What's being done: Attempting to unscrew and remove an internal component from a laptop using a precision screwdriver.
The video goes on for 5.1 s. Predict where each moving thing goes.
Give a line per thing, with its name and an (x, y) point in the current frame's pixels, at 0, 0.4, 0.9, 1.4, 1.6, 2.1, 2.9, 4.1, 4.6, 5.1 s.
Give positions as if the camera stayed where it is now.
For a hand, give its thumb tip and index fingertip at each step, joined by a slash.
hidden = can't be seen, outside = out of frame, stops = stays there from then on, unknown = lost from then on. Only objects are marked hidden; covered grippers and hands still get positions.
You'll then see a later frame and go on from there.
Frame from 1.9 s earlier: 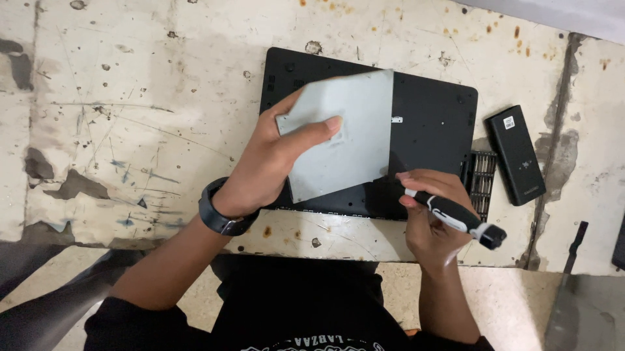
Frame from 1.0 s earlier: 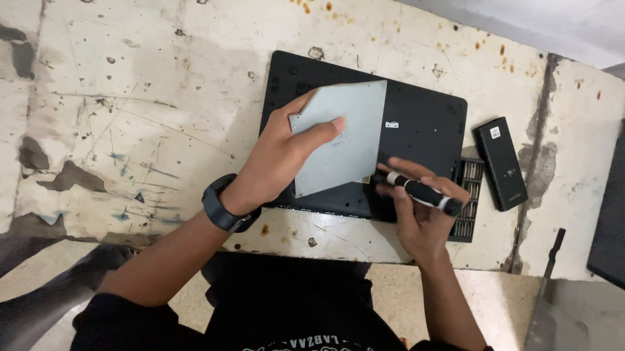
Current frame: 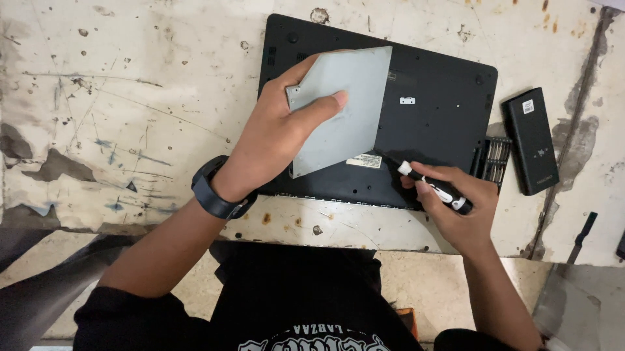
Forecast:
black and white precision screwdriver: (432, 185) (428, 183) (432, 179) (420, 169) (422, 168) (428, 166) stops
right hand: (417, 181)/(415, 168) (414, 180)/(412, 168) (413, 182)/(413, 156) (409, 177)/(416, 157) (402, 170)/(413, 162) (408, 169)/(418, 165) (420, 167)/(423, 167) (402, 166)/(428, 158) stops

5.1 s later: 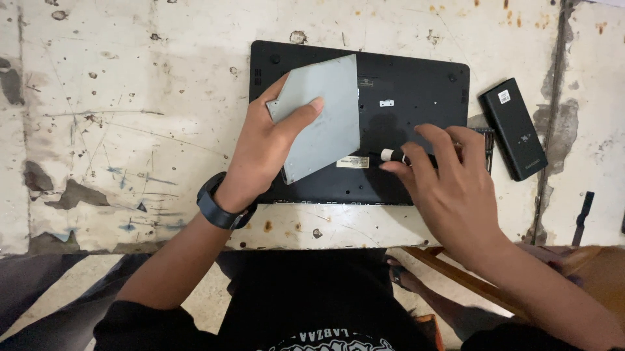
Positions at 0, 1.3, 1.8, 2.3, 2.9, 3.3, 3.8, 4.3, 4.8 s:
silver optical drive: (316, 118) (316, 116) (315, 115) (318, 117) (317, 115) (310, 76) (315, 57) (326, 65) (324, 64)
black and white precision screwdriver: (412, 159) (413, 161) (446, 154) (447, 156) (448, 157) (497, 192) (449, 173) (415, 154) (413, 152)
left hand: (319, 100)/(325, 82) (318, 100)/(325, 82) (317, 98)/(325, 81) (321, 99)/(327, 84) (322, 97)/(327, 84) (287, 67)/(297, 47) (303, 80)/(323, 55) (317, 91)/(346, 70) (317, 92)/(343, 69)
right hand: (383, 163)/(412, 149) (384, 174)/(405, 146) (438, 155)/(446, 148) (460, 172)/(426, 133) (445, 173)/(436, 129) (500, 206)/(495, 157) (429, 177)/(400, 166) (388, 149)/(389, 145) (384, 149)/(386, 142)

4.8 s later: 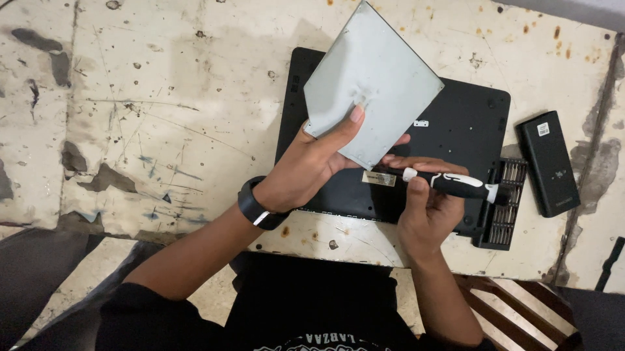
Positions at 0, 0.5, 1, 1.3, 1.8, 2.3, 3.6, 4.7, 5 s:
silver optical drive: (370, 87) (373, 88) (373, 88) (373, 89) (359, 86) (360, 97) (341, 91) stops
black and white precision screwdriver: (447, 183) (449, 180) (451, 179) (450, 179) (424, 199) (423, 187) (418, 177) stops
left hand: (361, 116)/(387, 91) (364, 117)/(388, 90) (362, 119)/(391, 93) (365, 120)/(392, 95) (357, 118)/(378, 90) (362, 126)/(381, 102) (348, 126)/(342, 85) (349, 129)/(357, 96) (349, 126)/(363, 102)
right hand: (418, 177)/(420, 169) (420, 176)/(421, 168) (427, 176)/(421, 168) (424, 174)/(421, 167) (396, 184)/(398, 175) (400, 185)/(432, 176) (405, 178)/(411, 161) (394, 189)/(418, 156) (403, 181)/(421, 161)

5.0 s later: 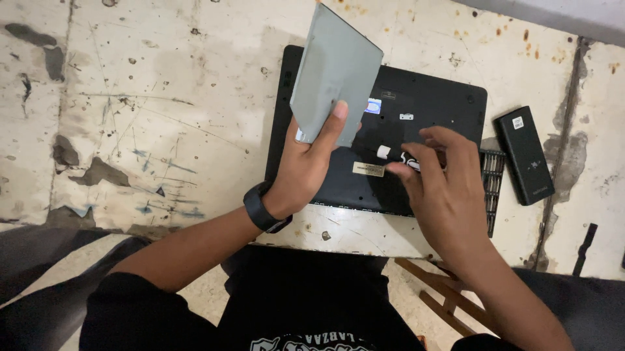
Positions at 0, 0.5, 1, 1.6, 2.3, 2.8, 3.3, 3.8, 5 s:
silver optical drive: (335, 78) (333, 76) (329, 74) (334, 77) (331, 75) (331, 73) (330, 73) (332, 73) (385, 126)
black and white precision screwdriver: (408, 160) (407, 157) (403, 156) (403, 156) (410, 161) (448, 174) (449, 175) (450, 176) (491, 177)
left hand: (341, 108)/(354, 90) (341, 107)/(349, 84) (336, 106)/(339, 79) (340, 111)/(343, 78) (338, 108)/(333, 68) (336, 103)/(332, 70) (336, 102)/(340, 80) (340, 101)/(338, 73) (364, 129)/(360, 104)
right hand: (392, 164)/(408, 145) (392, 165)/(411, 148) (389, 162)/(405, 146) (402, 159)/(399, 148) (397, 166)/(412, 150) (452, 180)/(443, 160) (443, 187)/(420, 146) (445, 188)/(441, 135) (443, 164)/(426, 134)

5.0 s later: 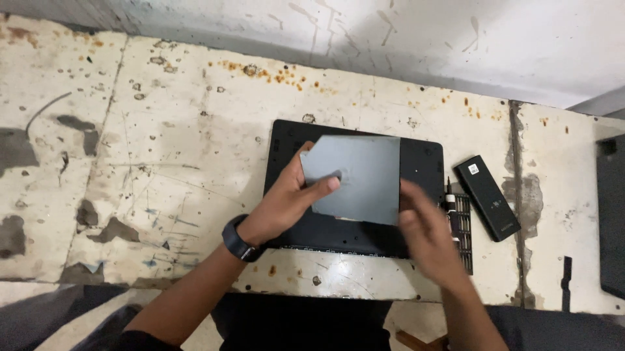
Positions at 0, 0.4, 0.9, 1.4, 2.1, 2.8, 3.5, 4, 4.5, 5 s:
silver optical drive: (353, 178) (335, 181) (343, 199) (345, 203) (389, 217) (384, 211) (371, 209) (380, 187) (348, 192) (350, 188)
left hand: (334, 181)/(331, 162) (300, 170)/(334, 140) (328, 185)/(365, 197) (332, 203)/(365, 185) (349, 219)/(367, 201) (347, 208)/(360, 195) (333, 202)/(335, 196) (345, 199)/(358, 160) (331, 183)/(335, 151) (327, 183)/(329, 154)
right hand: (404, 206)/(390, 183) (360, 219)/(353, 197) (334, 248)/(352, 174) (332, 248)/(352, 196) (366, 257)/(386, 207) (366, 249)/(377, 206) (360, 222)/(358, 211) (370, 234)/(397, 178) (379, 220)/(361, 180) (391, 227)/(384, 208)

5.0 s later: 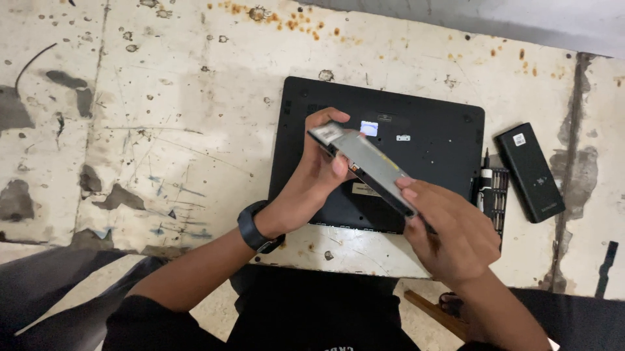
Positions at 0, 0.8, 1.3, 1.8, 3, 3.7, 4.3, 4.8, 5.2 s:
silver optical drive: (369, 166) (373, 180) (373, 175) (359, 171) (351, 206) (348, 218) (363, 243) (354, 245) (348, 242)
left hand: (341, 161)/(346, 122) (365, 169)/(360, 135) (368, 175)/(351, 154) (340, 168)/(309, 143) (359, 261)/(324, 143) (360, 270)/(324, 165) (333, 242)/(344, 233) (342, 248)/(317, 233) (333, 243)/(322, 233)
right hand: (416, 214)/(410, 191) (444, 206)/(439, 189) (445, 196)/(428, 188) (410, 213)/(412, 188) (365, 234)/(364, 211) (365, 250)/(361, 230) (408, 242)/(392, 238) (401, 264)/(391, 244) (385, 267)/(384, 255)

